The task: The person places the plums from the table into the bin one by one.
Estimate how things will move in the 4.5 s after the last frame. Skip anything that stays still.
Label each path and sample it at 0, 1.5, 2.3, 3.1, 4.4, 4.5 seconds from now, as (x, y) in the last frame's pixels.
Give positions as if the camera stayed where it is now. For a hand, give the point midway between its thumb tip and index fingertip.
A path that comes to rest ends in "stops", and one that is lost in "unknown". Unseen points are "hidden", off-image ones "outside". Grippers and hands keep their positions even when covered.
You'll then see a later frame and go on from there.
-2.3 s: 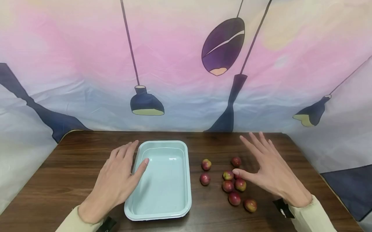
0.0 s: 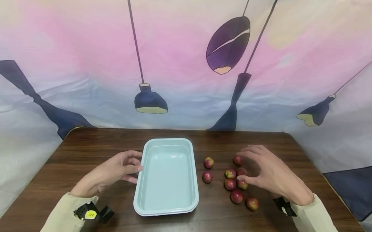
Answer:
right hand: (232, 167) (240, 184) (245, 191) (247, 203) (244, 209) (244, 209)

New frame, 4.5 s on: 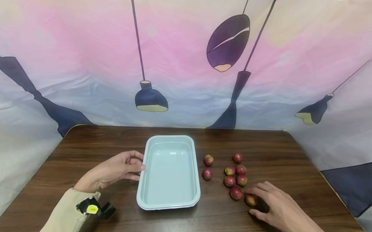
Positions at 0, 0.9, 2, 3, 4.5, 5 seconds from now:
red-yellow plum: (251, 199) (252, 200) (251, 194) (247, 186) (241, 180) (236, 178)
right hand: (243, 206) (245, 205) (243, 196) (239, 189) (233, 181) (228, 180)

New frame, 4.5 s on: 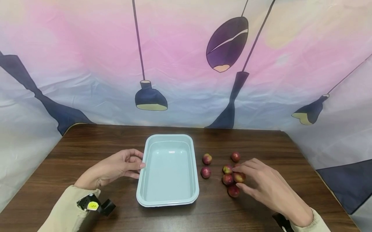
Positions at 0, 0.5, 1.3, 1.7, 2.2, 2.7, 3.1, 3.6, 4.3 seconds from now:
red-yellow plum: (239, 178) (234, 176) (226, 173) (220, 170) (214, 168) (210, 168) (205, 171) (203, 175) (198, 181)
right hand: (231, 179) (226, 178) (217, 176) (211, 172) (205, 170) (200, 170) (198, 174) (194, 178) (190, 183)

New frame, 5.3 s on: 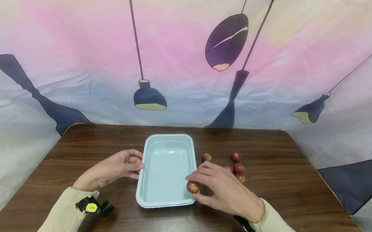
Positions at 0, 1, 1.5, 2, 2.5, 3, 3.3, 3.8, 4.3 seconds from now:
red-yellow plum: (193, 186) (186, 193) (185, 196) stops
right hand: (184, 189) (180, 189) (187, 178) (192, 163) (199, 158) (200, 158) (202, 157) stops

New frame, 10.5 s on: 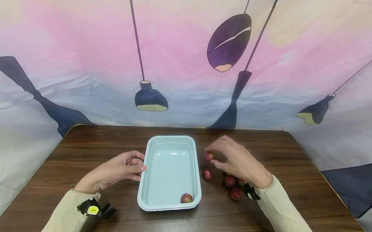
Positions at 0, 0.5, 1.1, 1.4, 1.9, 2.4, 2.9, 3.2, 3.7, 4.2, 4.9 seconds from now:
red-yellow plum: (209, 156) (206, 160) (204, 164) (201, 168) (197, 173) (195, 178) (188, 187) (162, 161) stops
right hand: (204, 157) (201, 161) (197, 167) (196, 170) (193, 175) (189, 181) (188, 185) (189, 182) (196, 174) (198, 170) (201, 172)

